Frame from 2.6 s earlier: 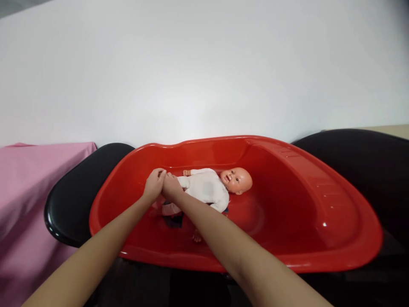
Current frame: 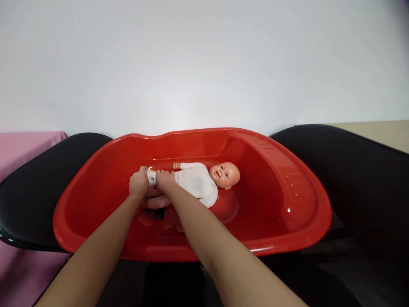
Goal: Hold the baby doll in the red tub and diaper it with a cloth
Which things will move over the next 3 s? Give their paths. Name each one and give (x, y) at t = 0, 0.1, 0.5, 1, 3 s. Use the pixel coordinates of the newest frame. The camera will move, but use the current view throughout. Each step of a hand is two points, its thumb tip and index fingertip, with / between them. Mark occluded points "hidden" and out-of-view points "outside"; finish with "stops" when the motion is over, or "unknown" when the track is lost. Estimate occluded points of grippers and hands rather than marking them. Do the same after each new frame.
white patterned cloth: (152, 177) (152, 177) (152, 184) (156, 187) (175, 172)
right hand: (156, 186)/(157, 175) (157, 186)/(157, 176) (155, 185)/(156, 180) (156, 178)/(160, 172) (184, 180)/(180, 172)

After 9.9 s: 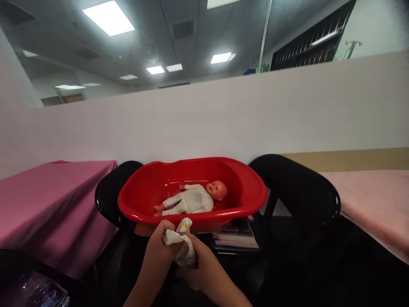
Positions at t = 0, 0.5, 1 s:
white patterned cloth: (181, 241) (200, 292) (197, 204)
right hand: (180, 274)/(177, 237) (226, 278)/(214, 280) (228, 227)/(213, 216)

